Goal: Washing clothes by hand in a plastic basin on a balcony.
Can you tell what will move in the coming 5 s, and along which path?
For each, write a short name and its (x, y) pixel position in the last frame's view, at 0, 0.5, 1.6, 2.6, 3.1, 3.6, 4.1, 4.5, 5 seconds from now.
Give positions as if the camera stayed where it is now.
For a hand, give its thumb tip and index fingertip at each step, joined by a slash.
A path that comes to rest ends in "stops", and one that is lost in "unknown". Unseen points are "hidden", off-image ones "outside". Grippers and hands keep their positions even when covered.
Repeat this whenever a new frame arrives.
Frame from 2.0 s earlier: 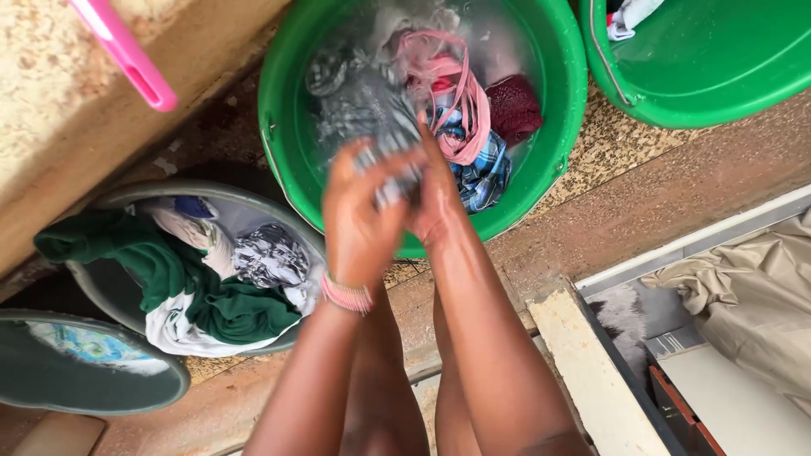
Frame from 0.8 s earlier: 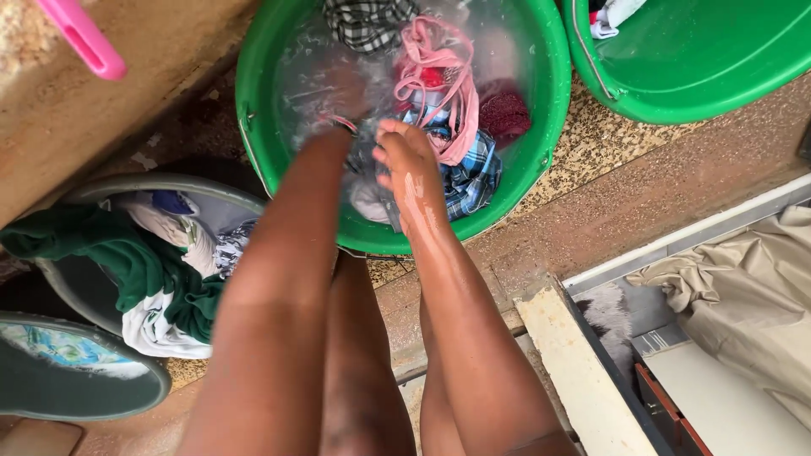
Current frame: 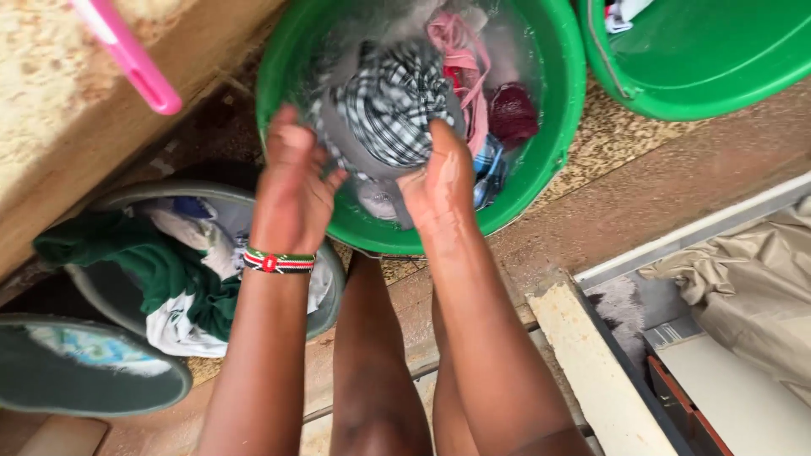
black-and-white checked boxer shorts: (387, 110) (378, 121) (410, 143) (583, 138) (571, 83) hidden hidden hidden hidden
pink strappy underwear: (463, 66) (463, 66) (463, 66) (463, 66) (463, 66) (463, 66) (394, 106) (408, 98) (496, 181)
left hand: (294, 128)/(321, 106) (384, 178)/(408, 175) (424, 195)/(397, 170) (601, 154)/(563, 82) (497, 29)/(497, 23) (441, 137)/(423, 92) (339, 94)/(335, 95) (367, 119)/(356, 109) (458, 246)/(453, 244)
right hand: (428, 122)/(412, 100) (400, 141)/(409, 126) (402, 124)/(414, 139) (638, 172)/(617, 135) (645, 197)/(659, 163) (542, 175)/(536, 156) (424, 169)/(413, 160) (411, 166)/(408, 154) (426, 134)/(419, 139)

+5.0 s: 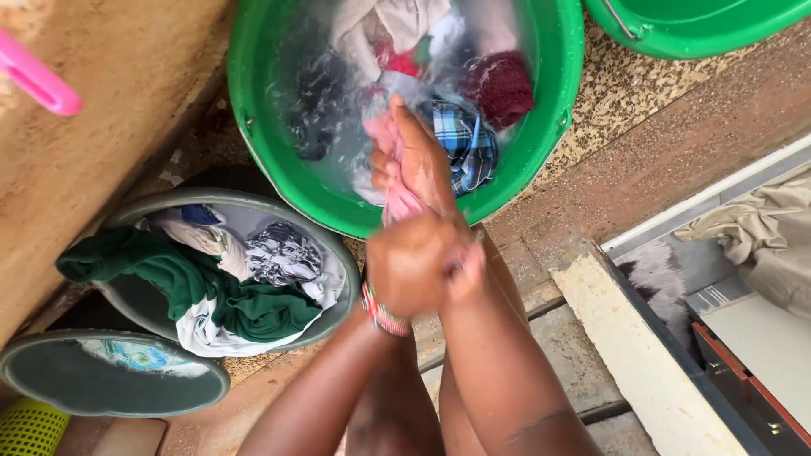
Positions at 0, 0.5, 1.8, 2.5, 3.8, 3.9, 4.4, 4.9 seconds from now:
pink strappy underwear: (397, 177) (385, 120) (355, 143) (361, 120) hidden hidden hidden hidden
pale pinkish-white cloth: (380, 25) (380, 25) (380, 25) (380, 25) (380, 25) (380, 25) (380, 25) (355, 22)
left hand: (447, 234)/(441, 233) (337, 83)/(333, 74) (303, 114)/(344, 125) (332, 99)/(348, 129) outside (281, 31)/(280, 20) (336, 94)/(282, 68) (324, 53)/(314, 19)
right hand: (400, 114)/(395, 119) (439, 109)/(407, 97) (376, 134)/(386, 111) (441, 131)/(391, 113) (472, 115)/(430, 102) (467, 116)/(427, 103) (421, 114)/(385, 107) (409, 118)/(394, 113)

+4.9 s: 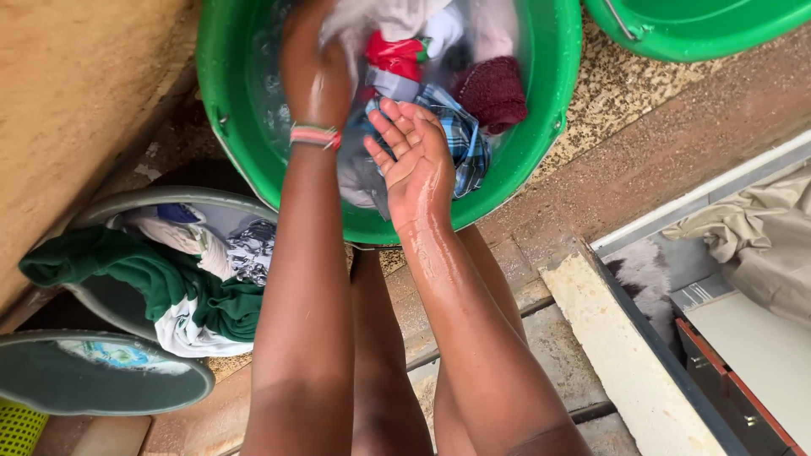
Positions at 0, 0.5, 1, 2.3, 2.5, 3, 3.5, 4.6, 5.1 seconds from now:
pale pinkish-white cloth: (380, 18) (359, 27) (408, 167) (357, 26) (406, 65) (391, 178) (371, 152) (432, 170) (668, 115)
left hand: (334, 44)/(325, 8) (347, 67)/(306, 38) (460, 254)/(463, 203) (342, 70)/(327, 41) (379, 103)/(351, 69) (348, 192)/(368, 177) (346, 160)/(334, 112) (368, 187)/(382, 166) (618, 106)/(605, 39)
right hand: (422, 118)/(406, 111) (400, 111)/(393, 104) (406, 55)/(379, 39) (395, 97)/(384, 82) (397, 86)/(357, 93) (406, 126)/(358, 64) (403, 77)/(376, 86) (514, 85)/(461, 92) (710, 140)/(676, 90)

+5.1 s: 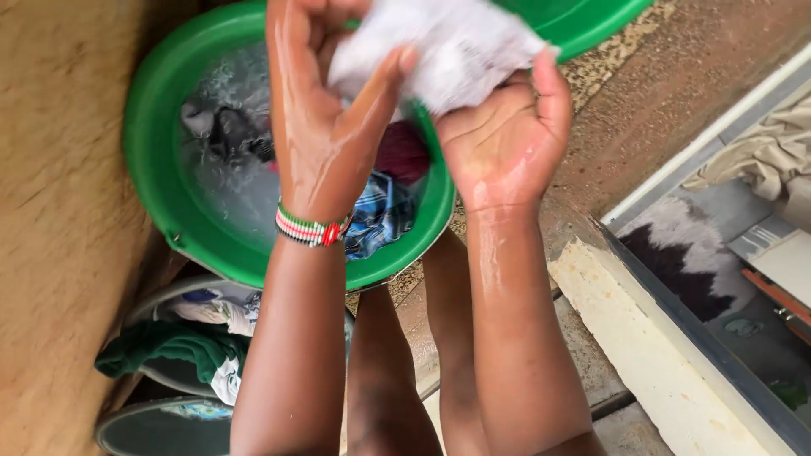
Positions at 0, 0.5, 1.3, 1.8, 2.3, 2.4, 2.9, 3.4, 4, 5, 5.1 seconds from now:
blue plaid boxer shorts: (378, 215) (378, 215) (355, 126) (331, 94) (292, 82) (277, 77) (306, 77) (330, 100) (315, 74) (348, 172) (337, 167)
right hand: (545, 55)/(500, 20) (597, 63)/(577, 4) (414, 91)/(406, 79) (370, 98)/(357, 92) (364, 103)/(353, 97) (365, 105)/(355, 96) (348, 110)/(338, 105) (335, 127)/(327, 129) (342, 119)/(343, 102) (338, 101)/(282, 85) (323, 104)/(285, 96)

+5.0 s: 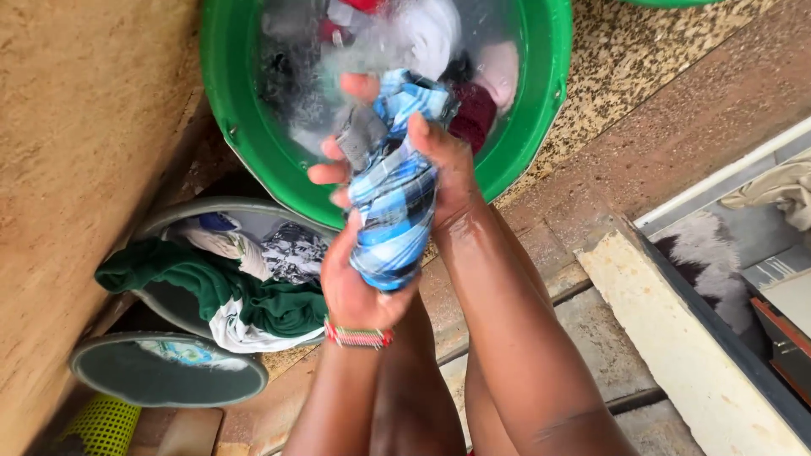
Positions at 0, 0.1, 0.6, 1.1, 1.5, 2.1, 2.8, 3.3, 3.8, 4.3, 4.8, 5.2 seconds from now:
blue plaid boxer shorts: (393, 184) (379, 175) (383, 133) (367, 210) (365, 240) (355, 220) (522, 62) outside stops
white garment with yellow print: (426, 34) (426, 34) (426, 34) (426, 34) (426, 34) (426, 34) (426, 34) (426, 34) (426, 34) (392, 75) (349, 99) hidden
left hand: (334, 197)/(342, 174) (326, 189)/(329, 177) (408, 182)/(343, 155) (409, 289)/(402, 272) (378, 318)/(399, 291) (332, 257)/(374, 266) (483, 72)/(430, 10) outside (402, 84)/(382, 82) (376, 81)/(374, 67) (386, 70)/(355, 52) (420, 142)/(357, 89)
right hand: (413, 121)/(341, 84) (393, 121)/(344, 98) (392, 70)/(369, 85) (337, 125)/(328, 175) (353, 142)/(346, 175) (395, 126)/(368, 155) (630, 119)/(580, 71) (626, 117)/(617, 77) (538, 87)/(529, 71) (493, 98)/(484, 85) (437, 115)/(427, 107) (446, 88)/(427, 92)

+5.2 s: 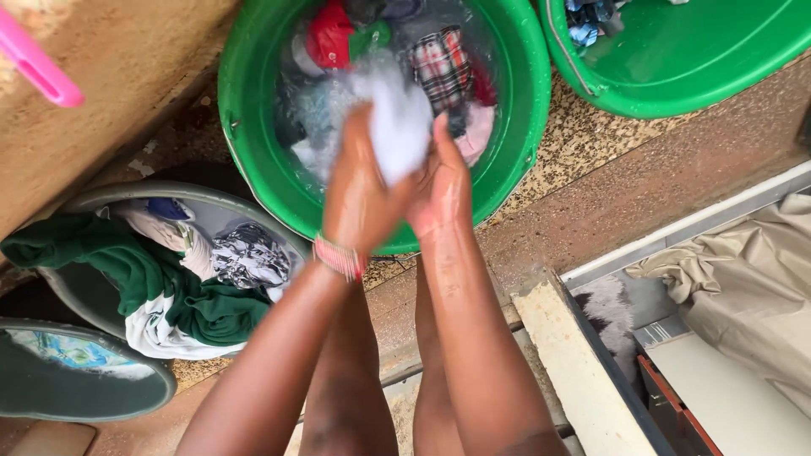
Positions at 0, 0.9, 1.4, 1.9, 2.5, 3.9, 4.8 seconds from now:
white garment with yellow print: (395, 117) (327, 149) (345, 136) (362, 233) (331, 147) (304, 164) (337, 189)
left hand: (409, 163)/(372, 99) (386, 119)/(341, 54) (390, 125)/(378, 67) (423, 206)/(405, 200) (385, 169)/(375, 137) (337, 116)/(327, 69) (361, 104)/(339, 92)
right hand: (436, 126)/(417, 125) (372, 181)/(383, 129) (410, 130)/(408, 106) (419, 135)/(415, 136) (451, 135)/(439, 121) (339, 182)/(342, 143) (456, 139)/(440, 118)

